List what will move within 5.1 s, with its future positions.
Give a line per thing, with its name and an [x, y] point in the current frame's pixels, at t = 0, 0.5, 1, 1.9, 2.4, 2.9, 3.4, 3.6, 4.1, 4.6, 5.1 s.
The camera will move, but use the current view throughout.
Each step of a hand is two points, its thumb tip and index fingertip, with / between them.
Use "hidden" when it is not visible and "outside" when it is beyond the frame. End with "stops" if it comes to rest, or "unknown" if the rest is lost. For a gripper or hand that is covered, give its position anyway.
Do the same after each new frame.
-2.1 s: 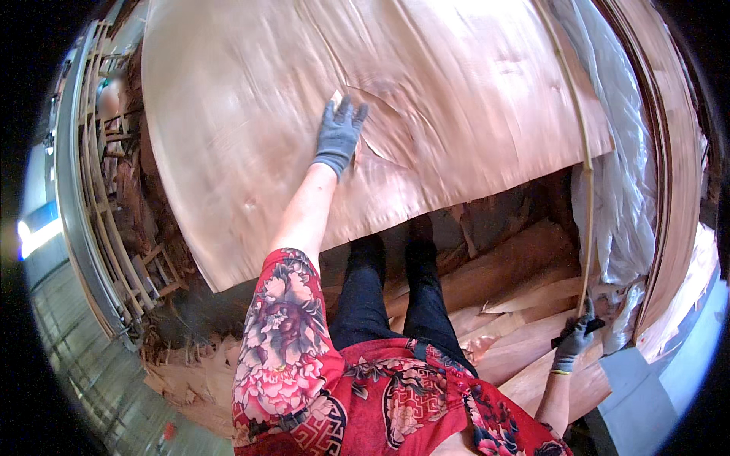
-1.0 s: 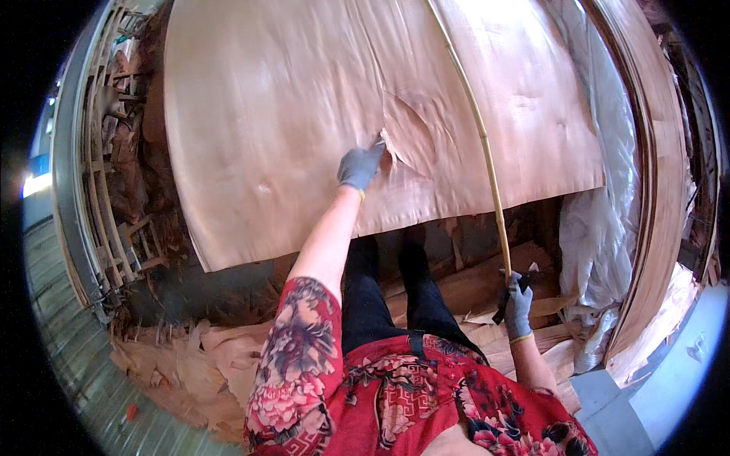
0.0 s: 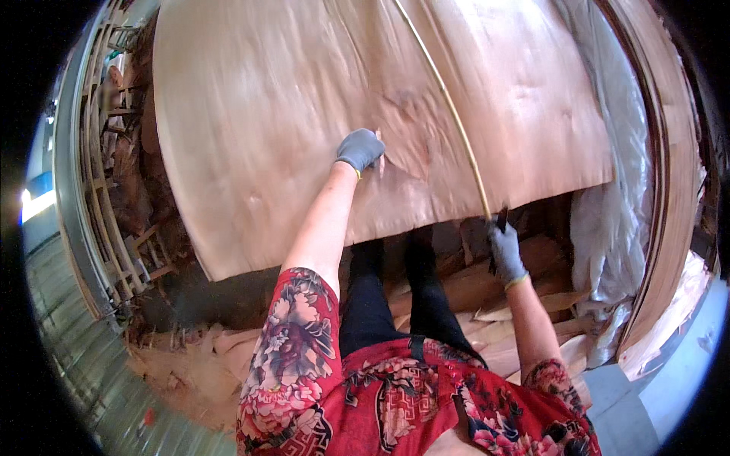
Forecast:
long bamboo stick: [454, 114] [445, 78] outside [328, 52] [336, 72] [365, 148] [338, 11] outside [348, 26] [358, 124] [361, 105]
black utility knife: [500, 231] [490, 230] [513, 233] [443, 294] [429, 289] [394, 272] [401, 265] [412, 255] [400, 264] [387, 234] [389, 247]
large veneer sheet with a leaf-shaped patch: [371, 85] [354, 73] [316, 6] [284, 82] [286, 110] [283, 148] [231, 62] [240, 53] [238, 84] [287, 110] [296, 107]
left hand: [376, 149]/[371, 153] [295, 231]/[311, 229] [299, 259]/[306, 255] [231, 259]/[233, 256] [233, 262]/[238, 256] [193, 267]/[212, 258] [210, 279]/[215, 268] [231, 269]/[236, 258] [232, 267]/[239, 260] [221, 264]/[232, 260] [222, 259]/[233, 258]
right hand: [490, 225]/[483, 225] [493, 196]/[484, 212] [504, 228]/[502, 226] [429, 287]/[439, 264] [413, 272]/[430, 250] [394, 243]/[386, 247] [404, 234]/[397, 242] [412, 229]/[407, 235] [401, 238]/[396, 245] [381, 217]/[377, 223] [386, 232]/[386, 236]

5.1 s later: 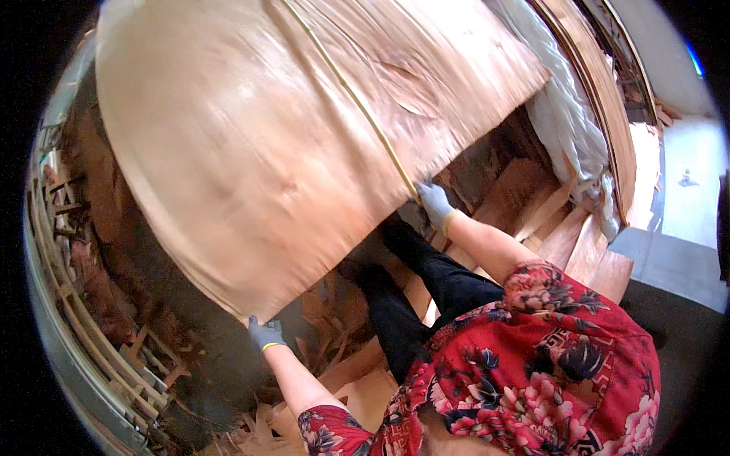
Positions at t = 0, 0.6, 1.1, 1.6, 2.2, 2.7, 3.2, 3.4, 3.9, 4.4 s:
long bamboo stick: [344, 84] [244, 28] [160, 79] [57, 345] hidden hidden [110, 442] [108, 435] hidden hidden
black utility knife: [420, 196] [392, 146] [320, 171] [169, 381] [132, 454] hidden [111, 440] hidden hidden hidden
large veneer sheet with a leaf-shaped patch: [279, 108] [53, 235] stops
left hand: [247, 316]/[257, 312] [332, 386]/[338, 389] [389, 392]/[383, 391] [245, 446]/[245, 440] outside outside outside outside outside unknown
right hand: [412, 183]/[411, 190] [384, 151]/[391, 159] [296, 167]/[309, 176] [147, 375]/[157, 378] [124, 451]/[128, 454] outside [114, 445]/[114, 439] unknown

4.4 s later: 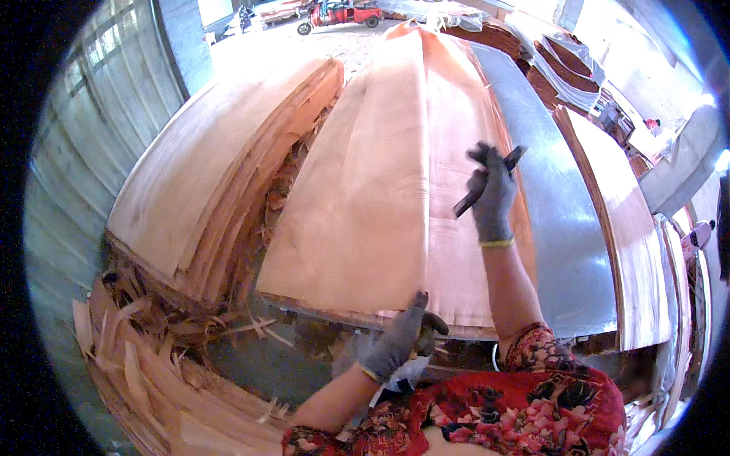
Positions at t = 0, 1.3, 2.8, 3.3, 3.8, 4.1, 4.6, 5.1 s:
long bamboo stick: hidden hidden hidden [603, 333] [605, 326] [601, 323] [593, 317] [630, 315]
black utility knife: [488, 182] [591, 232] [608, 279] [607, 292] [609, 294] [607, 310] [591, 335] [632, 341]
large veneer sheet with a knot hole: [394, 171] [489, 190] [535, 196] [531, 220] [528, 220] [556, 214] [567, 199] [593, 221]
left hand: [423, 293]/[441, 332] [381, 350]/[383, 334] [411, 333]/[404, 327] [460, 314]/[453, 318] [463, 318]/[462, 328] [533, 308]/[521, 296] [543, 306]/[540, 284] [547, 302]/[547, 281]
right hand: [491, 155]/[481, 146] [588, 233]/[589, 237] [606, 282]/[607, 285] [600, 293]/[604, 295] [601, 294]/[604, 294] [604, 311]/[607, 311] [592, 334]/[589, 326] [628, 340]/[625, 337]

